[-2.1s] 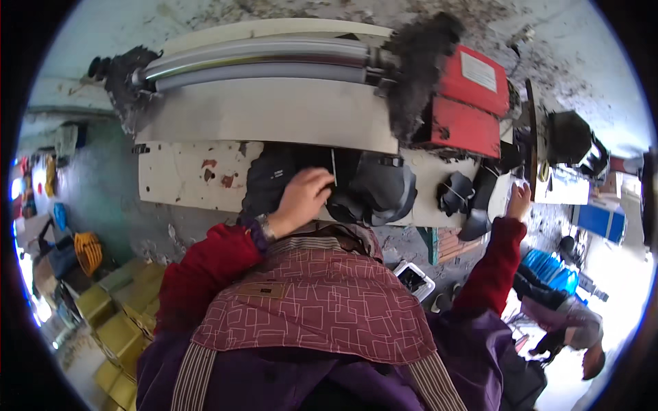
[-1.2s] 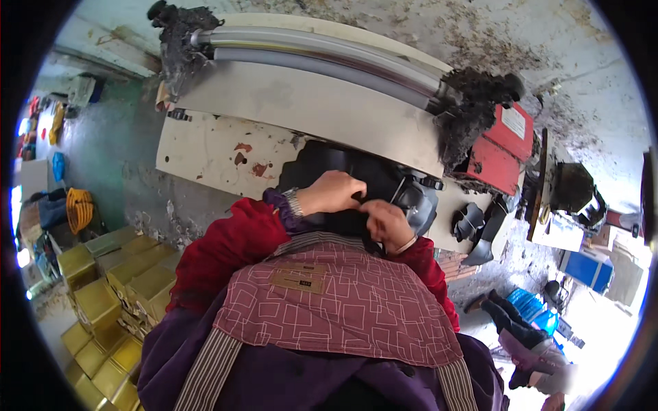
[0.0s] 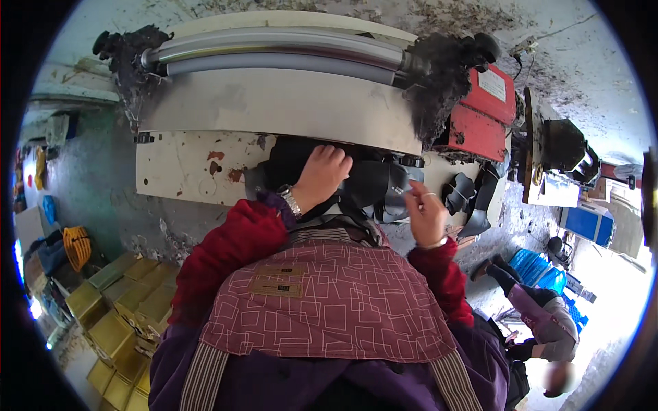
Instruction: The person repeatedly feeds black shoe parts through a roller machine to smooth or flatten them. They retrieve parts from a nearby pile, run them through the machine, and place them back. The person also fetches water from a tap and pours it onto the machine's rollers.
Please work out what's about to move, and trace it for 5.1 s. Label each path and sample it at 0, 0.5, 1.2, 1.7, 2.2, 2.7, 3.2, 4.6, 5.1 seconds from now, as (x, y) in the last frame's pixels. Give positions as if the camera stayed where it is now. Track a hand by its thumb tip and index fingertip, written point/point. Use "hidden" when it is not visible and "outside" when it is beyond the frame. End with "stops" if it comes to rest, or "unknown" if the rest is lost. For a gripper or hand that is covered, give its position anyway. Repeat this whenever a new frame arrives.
black shoe upper piece: (344, 183) (322, 160) (319, 76) (335, 47) (352, 18) outside hidden (529, 202) (488, 195)
black shoe upper piece: hidden hidden (338, 188) (323, 165) (317, 99) outside hidden (528, 202) (488, 195)
left hand: (344, 178)/(349, 158) (290, 167)/(280, 148) (341, 174)/(354, 158) (314, 158)/(311, 147) (301, 91)/(277, 44) outside outside (384, 234)/(392, 224) (364, 172)/(381, 146)
right hand: (408, 196)/(413, 185) (364, 14)/outside outside unknown

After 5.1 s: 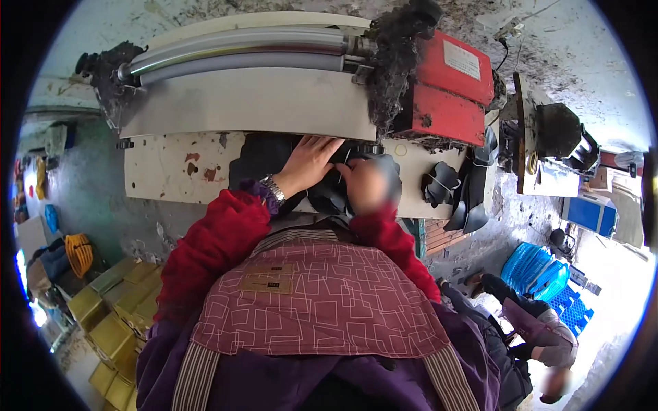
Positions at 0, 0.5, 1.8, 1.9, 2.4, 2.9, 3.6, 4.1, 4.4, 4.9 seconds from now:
black shoe upper piece: hidden (335, 213) (302, 217) (288, 203) (294, 179) (283, 158) (283, 67) outside (266, 16) hidden
black shoe upper piece: hidden hidden hidden hidden hidden hidden (312, 184) (305, 182) (263, 144) (277, 90)
left hand: (331, 164)/(344, 136) (319, 221)/(318, 204) (260, 236)/(272, 203) (249, 214)/(256, 183) (314, 183)/(314, 171) (270, 158)/(260, 142) (316, 183)/(322, 167) (312, 198)/(313, 192) (249, 142)/(241, 125) (309, 183)/(310, 167)
right hand: (347, 166)/(354, 168) (398, 194)/(375, 180) (365, 228)/(367, 213) (358, 204)/(362, 191) (374, 214)/(395, 157) outside outside unknown

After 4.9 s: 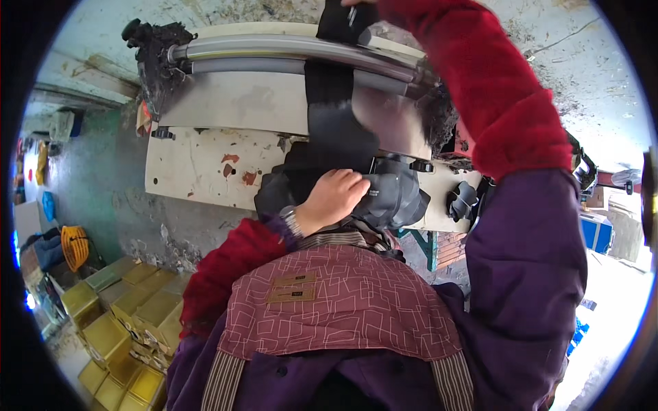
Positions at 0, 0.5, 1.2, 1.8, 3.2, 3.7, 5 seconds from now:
black shoe upper piece: (333, 103) (375, 17) hidden hidden hidden hidden hidden
black shoe upper piece: hidden (367, 195) (331, 104) (378, 4) hidden hidden hidden
black shoe upper piece: hidden hidden hidden (375, 197) (385, 1) hidden hidden
black shoe upper piece: hidden hidden hidden hidden (372, 180) (328, 108) (607, 165)
left hand: (361, 193)/(366, 178) (356, 186)/(363, 179) (369, 195)/(367, 191) (361, 200)/(362, 193) (344, 182)/(345, 165) (369, 194)/(374, 187) (329, 26)/(335, 14)
right hand: (343, 5)/outside outside (347, 2)/outside unknown

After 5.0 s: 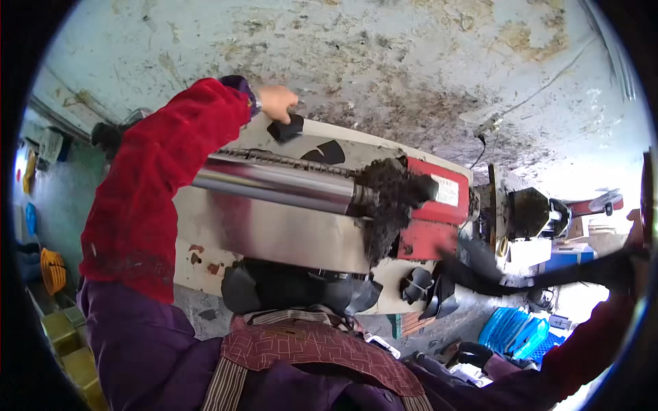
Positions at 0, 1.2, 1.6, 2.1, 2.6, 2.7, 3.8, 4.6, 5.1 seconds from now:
left hand: (281, 121)/(289, 106) (100, 261)/(97, 237) (121, 357)/(120, 351) (135, 354)/(138, 353) (84, 278)/(85, 277) (67, 231)/(68, 228) unknown
right hand: (616, 245)/(623, 219) (446, 234)/(462, 243) (177, 335)/(173, 335) (104, 280)/(106, 275) (107, 216)/(113, 214) (116, 217)/(122, 216) (235, 169)/(239, 172) (256, 172)/(262, 173) (142, 149)/(147, 142)

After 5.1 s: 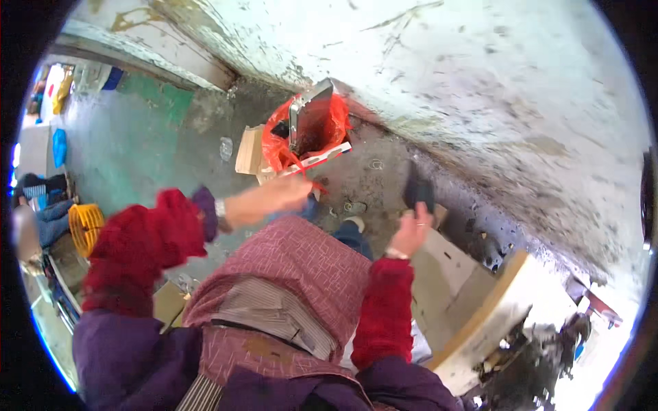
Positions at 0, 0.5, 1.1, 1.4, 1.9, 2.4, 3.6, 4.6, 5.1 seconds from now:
long curved black shoe piece: (418, 192) outside outside outside outside (553, 375) (549, 410) stops
black shoe upper piece: hidden hidden hidden hidden hidden hidden (508, 389) (531, 383) (551, 345)
left hand: (307, 188)/(314, 190) (311, 409)/(330, 399) outside outside (560, 398)/(564, 393) (585, 343)/(588, 341) (505, 393)/(509, 392) (534, 381)/(542, 377) (478, 393)/(487, 392)
right hand: (408, 218)/(419, 209) outside outside outside outside (529, 378)/(529, 376) (540, 402)/(540, 402) (557, 336)/(561, 324) (609, 334)/(617, 327)

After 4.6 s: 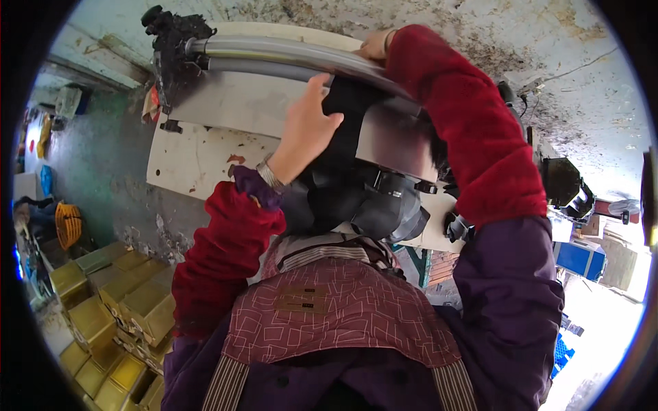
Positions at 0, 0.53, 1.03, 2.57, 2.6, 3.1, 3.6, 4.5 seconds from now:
black shoe upper piece: (344, 128) (363, 76) hidden hidden hidden hidden hidden hidden
black shoe upper piece: hidden hidden (361, 202) (387, 22) (387, 18) (350, 41) hidden hidden
black shoe upper piece: hidden hidden hidden (378, 208) (374, 198) (344, 174) (349, 131) (397, 17)
black shoe upper piece: hidden hidden hidden hidden hidden hidden (361, 204) (386, 184)
left hand: (333, 114)/(325, 86) (294, 216)/(279, 189) (367, 223)/(364, 219) (356, 210)/(358, 198) (352, 199)/(351, 185) (330, 159)/(323, 132) (338, 116)/(335, 92) (363, 199)/(355, 175)
right hand: (353, 57)/(362, 52) outside outside unknown

